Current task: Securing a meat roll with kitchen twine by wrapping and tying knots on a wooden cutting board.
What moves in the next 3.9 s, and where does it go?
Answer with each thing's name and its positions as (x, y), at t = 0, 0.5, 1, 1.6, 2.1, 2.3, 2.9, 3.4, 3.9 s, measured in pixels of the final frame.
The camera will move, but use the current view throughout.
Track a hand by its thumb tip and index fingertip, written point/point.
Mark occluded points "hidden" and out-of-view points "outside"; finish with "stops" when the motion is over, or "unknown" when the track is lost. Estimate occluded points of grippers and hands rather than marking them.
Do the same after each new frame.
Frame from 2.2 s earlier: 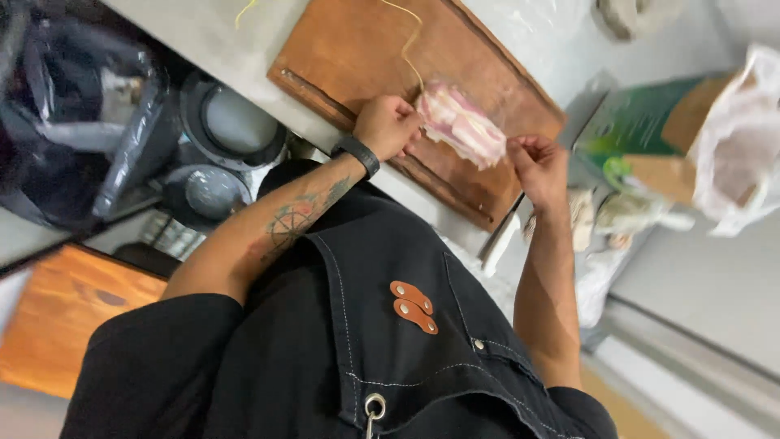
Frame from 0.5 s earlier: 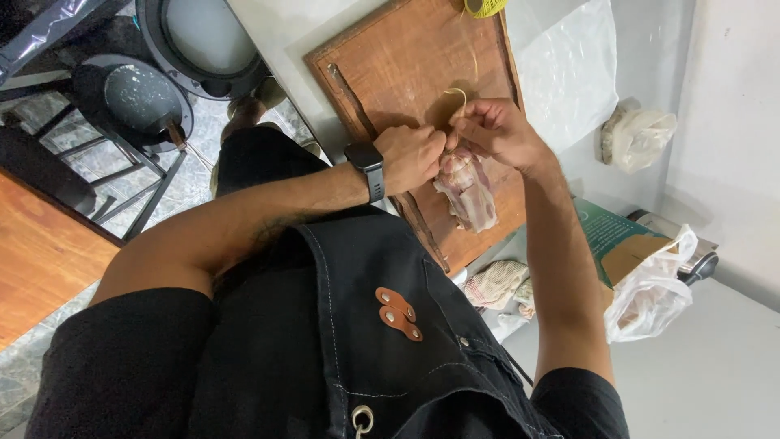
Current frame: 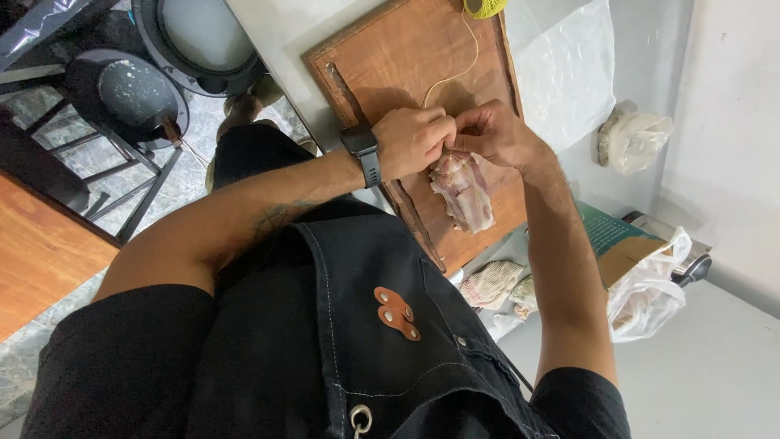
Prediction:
left hand: (440, 142)/(442, 140) (442, 144)/(442, 128) (444, 144)/(441, 148) (442, 140)/(434, 142) (445, 139)/(445, 132) (442, 140)/(439, 136) (443, 140)/(436, 138) (436, 146)/(428, 150) (431, 164)/(423, 164)
right hand: (439, 150)/(438, 144) (440, 144)/(439, 137) (443, 150)/(445, 136) (450, 146)/(448, 150) (449, 150)/(447, 152) (453, 149)/(447, 155) (457, 144)/(457, 150) (459, 139)/(469, 141) (470, 131)/(481, 135)

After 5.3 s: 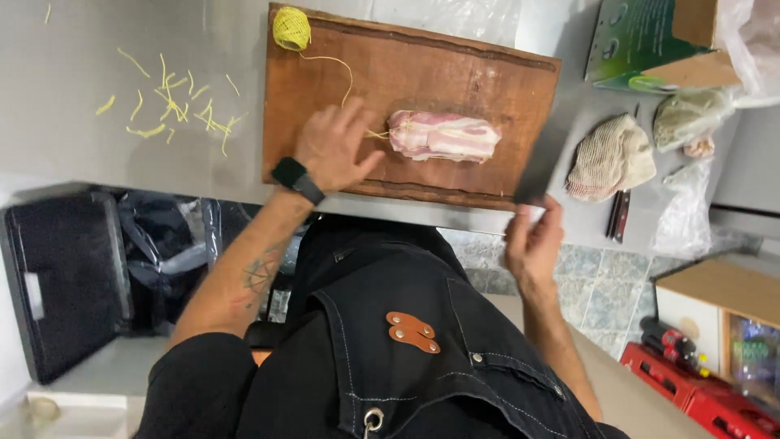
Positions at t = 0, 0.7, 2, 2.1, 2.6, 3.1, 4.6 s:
ball of yellow twine: (291, 28) (291, 28) (291, 28) (291, 28) (291, 28) (285, 12) (409, 3)
white-handled chef's knife: (539, 180) (390, 138) (562, 166) (560, 168) (556, 186) stops
left hand: (376, 152)/(372, 114) (370, 139)/(362, 141) (153, 133)/(155, 129) (146, 137)/(138, 121) (218, 105)/(220, 100) (215, 130)/(213, 138) (336, 167)/(339, 176)
right hand: (522, 208)/(529, 198) (384, 192)/(388, 155) (547, 197)/(564, 186) (551, 196)/(580, 185) (416, 150)/(418, 134) (271, 37)/outside (399, 2)/outside

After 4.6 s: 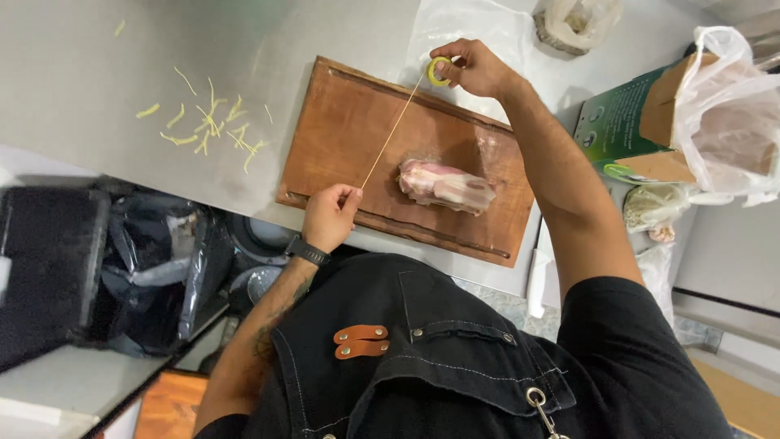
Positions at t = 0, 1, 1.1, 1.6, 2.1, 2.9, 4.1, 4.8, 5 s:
left hand: (359, 191)/(359, 201) (385, 202)/(393, 207) (388, 203)/(393, 207) (410, 216)/(410, 220) (417, 210)/(422, 203) (422, 213)/(419, 212) (452, 148)/(449, 151) (454, 136)/(455, 135) (456, 133)/(453, 136)
right hand: (435, 68)/(430, 59) (394, 138)/(382, 134) (395, 142)/(384, 136) (413, 147)/(405, 134) (437, 145)/(422, 137) (427, 224)/(428, 213) (445, 178)/(447, 174) (421, 223)/(421, 223) (438, 203)/(436, 200)

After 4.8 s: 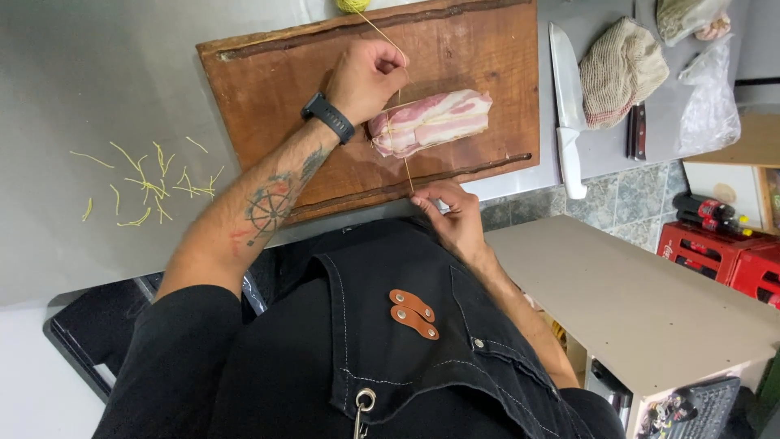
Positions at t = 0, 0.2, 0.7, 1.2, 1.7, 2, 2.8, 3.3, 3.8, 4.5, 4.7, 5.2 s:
left hand: (404, 73)/(405, 69) (404, 71)/(403, 77) (404, 94)/(398, 98) (389, 105)/(385, 113) (395, 118)/(387, 122) (393, 117)/(390, 114) (400, 104)/(394, 99) (393, 108)/(387, 110) (398, 91)/(384, 101) (398, 106)/(391, 109) (391, 124)/(396, 117) (409, 161)/(411, 162)
right hand: (414, 199)/(414, 198) (421, 179)/(418, 175) (399, 106)/(400, 100) (394, 104)/(389, 109) (393, 108)/(386, 117) (391, 107)/(385, 121) (384, 101)/(376, 101) (391, 112)/(390, 114) (399, 141)/(398, 135) (394, 118)/(390, 116) (408, 123)/(408, 120) (405, 107)/(411, 105)

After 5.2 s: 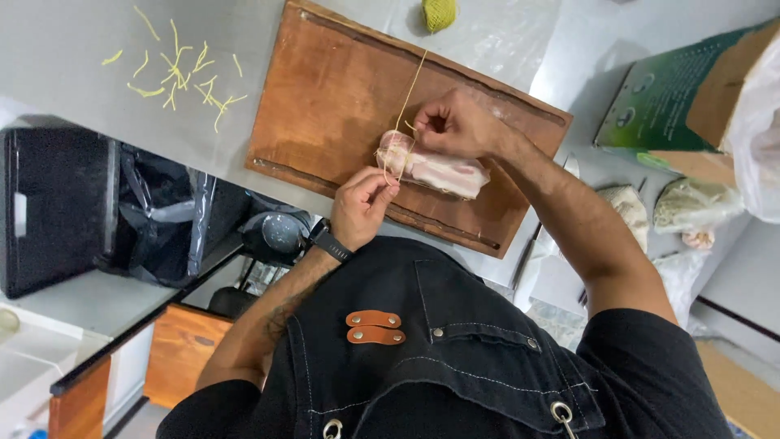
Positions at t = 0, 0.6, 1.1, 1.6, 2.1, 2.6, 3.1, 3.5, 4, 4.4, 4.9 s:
left hand: (395, 183)/(396, 186) (397, 182)/(395, 184) (394, 163)/(395, 163) (397, 161)/(396, 161) (400, 159)/(400, 163) (405, 162)/(403, 166) (402, 153)/(401, 149) (396, 155)/(400, 153) (400, 153)/(403, 161) (401, 155)/(405, 168) (395, 172)/(407, 166)
right hand: (418, 139)/(422, 140) (408, 130)/(411, 133) (400, 162)/(405, 161) (398, 156)/(402, 160) (398, 152)/(402, 156) (401, 151)/(402, 158) (404, 151)/(406, 155) (404, 155)/(402, 157) (402, 157)/(405, 156) (407, 154)/(411, 154) (407, 144)/(419, 147)

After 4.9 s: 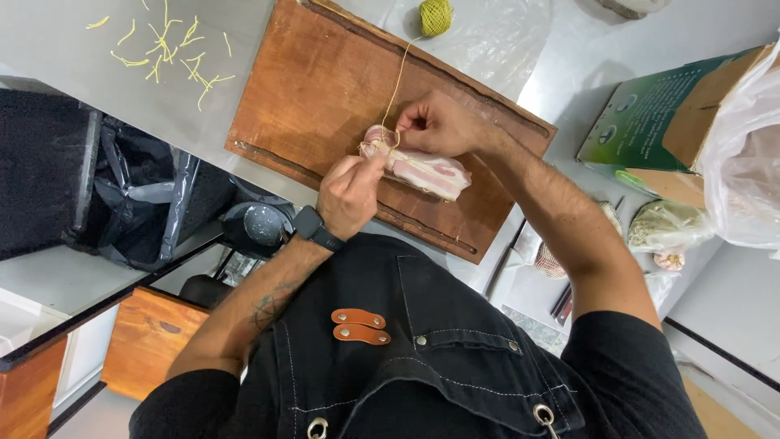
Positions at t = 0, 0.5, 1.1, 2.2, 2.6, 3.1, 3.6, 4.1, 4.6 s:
white-handled chef's knife: (507, 263) (507, 263) (507, 263) (487, 259) (419, 227) (406, 232) (397, 226) (393, 197) (380, 198)
left hand: (376, 167)/(388, 163) (379, 168)/(380, 171) (391, 160)/(399, 146) (388, 165)/(390, 144) (371, 146)/(375, 139) (369, 142)/(370, 138) (375, 142)/(382, 141) (380, 141)/(376, 138) (390, 133)/(387, 132)
right hand: (390, 142)/(402, 145) (388, 141)/(404, 144) (526, 231)/(543, 220) (442, 290)/(456, 279) (394, 258)/(399, 251) (382, 251)/(409, 224) (370, 244)/(399, 212) (362, 218)/(393, 189) (355, 215)/(388, 190)

